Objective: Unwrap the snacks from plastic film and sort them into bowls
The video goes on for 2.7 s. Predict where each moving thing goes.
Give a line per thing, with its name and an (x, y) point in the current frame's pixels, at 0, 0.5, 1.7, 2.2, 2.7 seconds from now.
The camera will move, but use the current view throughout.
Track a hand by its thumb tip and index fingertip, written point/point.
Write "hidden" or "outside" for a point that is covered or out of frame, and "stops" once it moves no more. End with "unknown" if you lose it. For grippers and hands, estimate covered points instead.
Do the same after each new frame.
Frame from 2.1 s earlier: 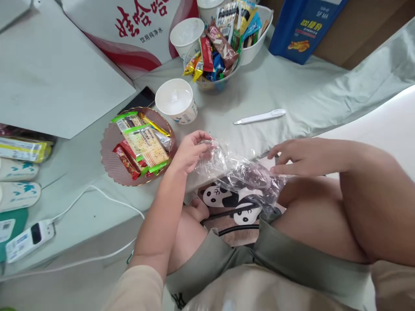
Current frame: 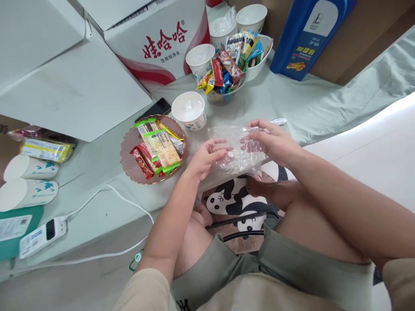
clear plastic film: (235, 149) (231, 141) (228, 146) (195, 91) hidden
left hand: (228, 150)/(222, 140) (218, 140)/(214, 138) (228, 149)/(226, 144) (220, 159)/(220, 160) (193, 166)/(193, 170)
right hand: (245, 132)/(247, 130) (238, 139)/(243, 137) (230, 147)/(231, 139) (205, 106)/(201, 104) (191, 131)/(190, 127)

